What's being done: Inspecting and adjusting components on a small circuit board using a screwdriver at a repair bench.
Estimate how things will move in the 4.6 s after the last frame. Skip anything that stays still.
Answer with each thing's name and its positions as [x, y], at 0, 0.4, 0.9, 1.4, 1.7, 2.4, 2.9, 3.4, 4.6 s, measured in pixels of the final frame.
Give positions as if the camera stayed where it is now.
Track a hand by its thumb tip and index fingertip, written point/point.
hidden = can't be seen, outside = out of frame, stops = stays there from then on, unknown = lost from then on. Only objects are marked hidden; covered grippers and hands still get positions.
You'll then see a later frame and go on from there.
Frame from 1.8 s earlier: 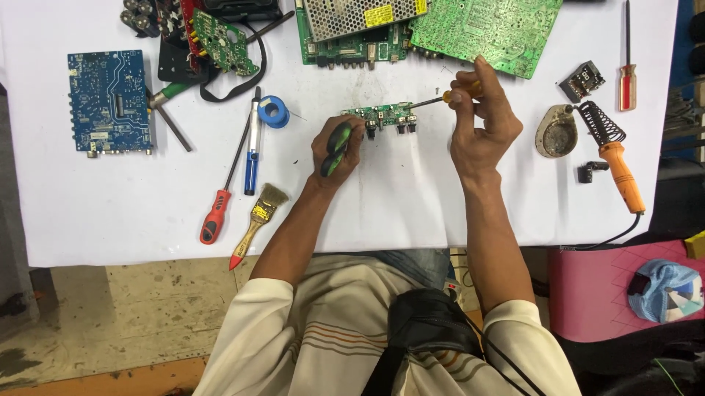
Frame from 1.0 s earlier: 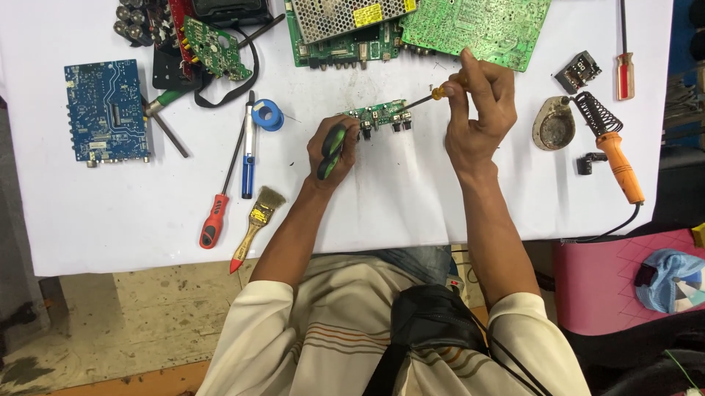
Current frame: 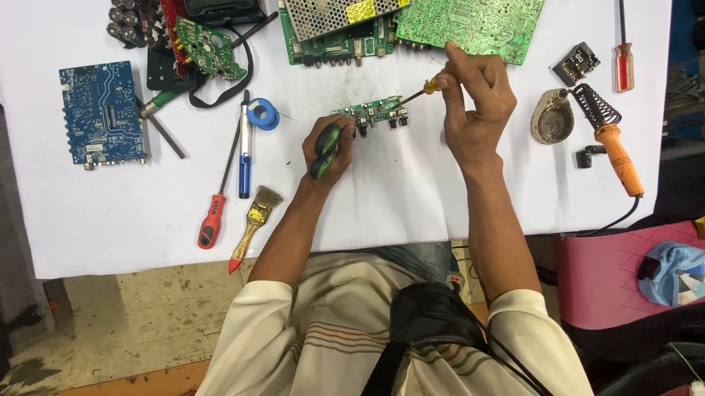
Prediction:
yellow-handled screwdriver: [432, 86] [429, 87] [423, 92] [420, 93] [418, 95] [410, 96] [410, 95] stops
right hand: [443, 69]/[452, 49] [438, 71]/[446, 47] [438, 79]/[447, 50] [438, 83]/[437, 53] [437, 84]/[438, 57] [414, 90]/[418, 67] [427, 81]/[430, 61] [433, 79]/[429, 47] [432, 84]/[427, 56]

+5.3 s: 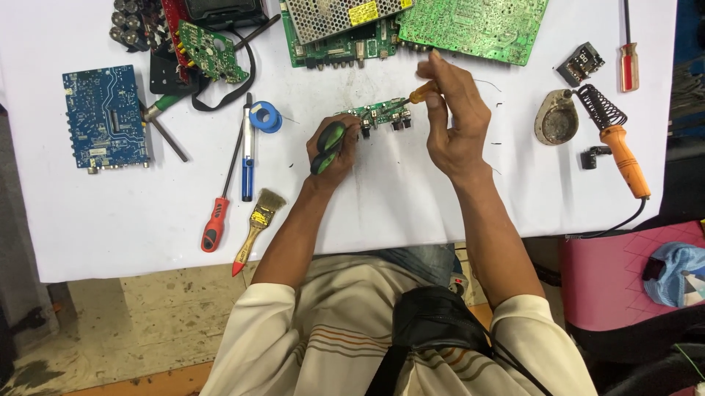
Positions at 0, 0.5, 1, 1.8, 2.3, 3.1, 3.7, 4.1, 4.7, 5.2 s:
right hand: [437, 88]/[435, 58] [413, 92]/[430, 65] [417, 92]/[433, 65] [426, 84]/[426, 54] [415, 90]/[423, 56] [414, 99]/[423, 62] [427, 89]/[421, 58] [421, 90]/[414, 69] [417, 90]/[421, 64] [420, 90]/[438, 68]

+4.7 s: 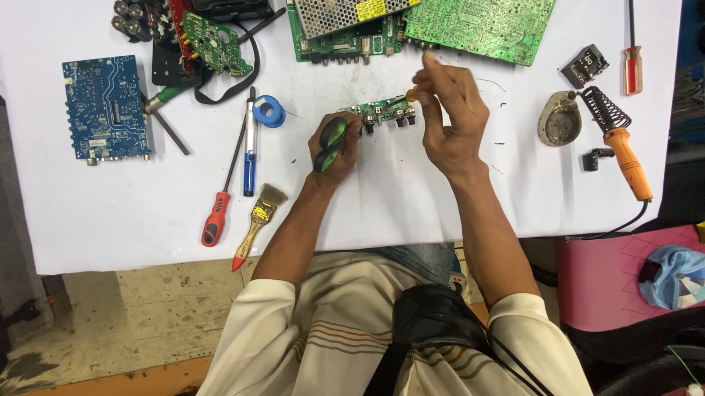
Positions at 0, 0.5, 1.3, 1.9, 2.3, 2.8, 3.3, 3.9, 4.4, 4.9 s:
yellow-handled screwdriver: [412, 96] [422, 95] stops
green and black scissors: [331, 144] [339, 146] [341, 150] [349, 152] stops
left hand: [355, 124]/[356, 120] [364, 127]/[366, 121] [365, 128]/[366, 121] [374, 131]/[375, 126] stops
right hand: [424, 87]/[430, 61] [427, 88]/[447, 65] [430, 89]/[440, 65] [448, 85]/[449, 56] [447, 85]/[452, 57] [440, 93]/[440, 66] [445, 91]/[442, 76] [443, 90]/[449, 61] [447, 89]/[445, 67] [445, 93]/[448, 59]

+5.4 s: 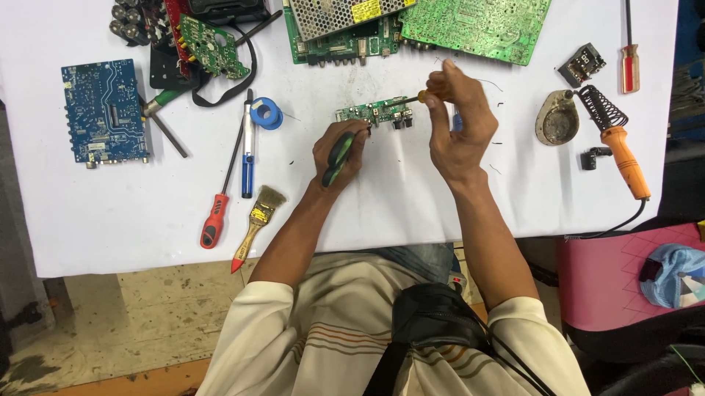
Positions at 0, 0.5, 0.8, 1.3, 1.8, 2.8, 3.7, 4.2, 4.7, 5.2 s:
yellow-handled screwdriver: [422, 97] [416, 98] [417, 95] [411, 98] [404, 98] [407, 99] [410, 98] [399, 100] [393, 93] [395, 95]
green and black scissors: [338, 157] [329, 153] [333, 153] [336, 149] [332, 149] [331, 145] stops
left hand: [361, 133]/[363, 128] [354, 129]/[356, 123] [357, 128]/[359, 122] [360, 126]/[361, 119] [356, 127]/[360, 124] [358, 125]/[360, 121] [353, 125]/[357, 122] stops
right hand: [433, 90]/[449, 66] [429, 92]/[440, 67] [426, 90]/[435, 62] [421, 90]/[433, 65] [417, 88]/[416, 65] [424, 90]/[418, 70] [429, 88]/[436, 59] [419, 95]/[418, 66] [408, 89]/[406, 53] [403, 80]/[407, 58]

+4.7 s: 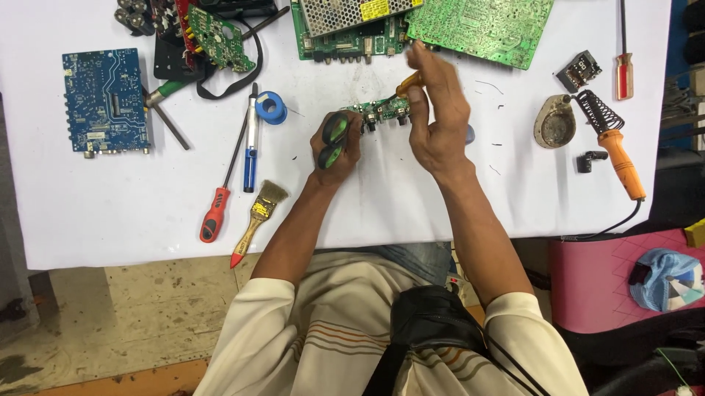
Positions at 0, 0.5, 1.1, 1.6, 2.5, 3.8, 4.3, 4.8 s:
yellow-handled screwdriver: [403, 89] [404, 92] [404, 95] [413, 89] [432, 99] [426, 98] [425, 102] [444, 96]
green and black scissors: [333, 140] [331, 140] [334, 142] [331, 141] [346, 151] [350, 113] [363, 126] [365, 127]
left hand: [356, 121]/[358, 120] [355, 121]/[359, 119] [357, 122]/[360, 119] [357, 124]/[359, 118] [369, 129]/[370, 126] [373, 112]/[372, 101] [381, 115]/[377, 110] [387, 115]/[386, 108]
right hand: [418, 86]/[418, 50] [412, 78]/[419, 55] [398, 91]/[411, 56] [415, 86]/[442, 48] [436, 95]/[461, 68] [429, 101]/[440, 66] [423, 98]/[440, 76] [462, 89]/[478, 63]

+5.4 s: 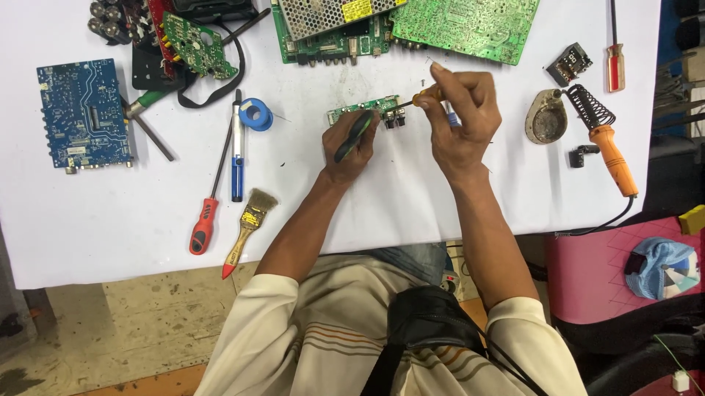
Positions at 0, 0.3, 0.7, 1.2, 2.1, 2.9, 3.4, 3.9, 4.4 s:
yellow-handled screwdriver: [421, 98] [423, 99] [423, 99] [423, 96] [434, 95] [433, 95] [434, 94] [435, 96] [429, 99]
right hand: [426, 87]/[439, 68] [425, 89]/[438, 72] [436, 84]/[441, 67] [445, 92]/[439, 60] [443, 89]/[462, 63] [451, 89]/[458, 57] [445, 96]/[461, 53] [446, 88]/[466, 55] [443, 94]/[459, 62]

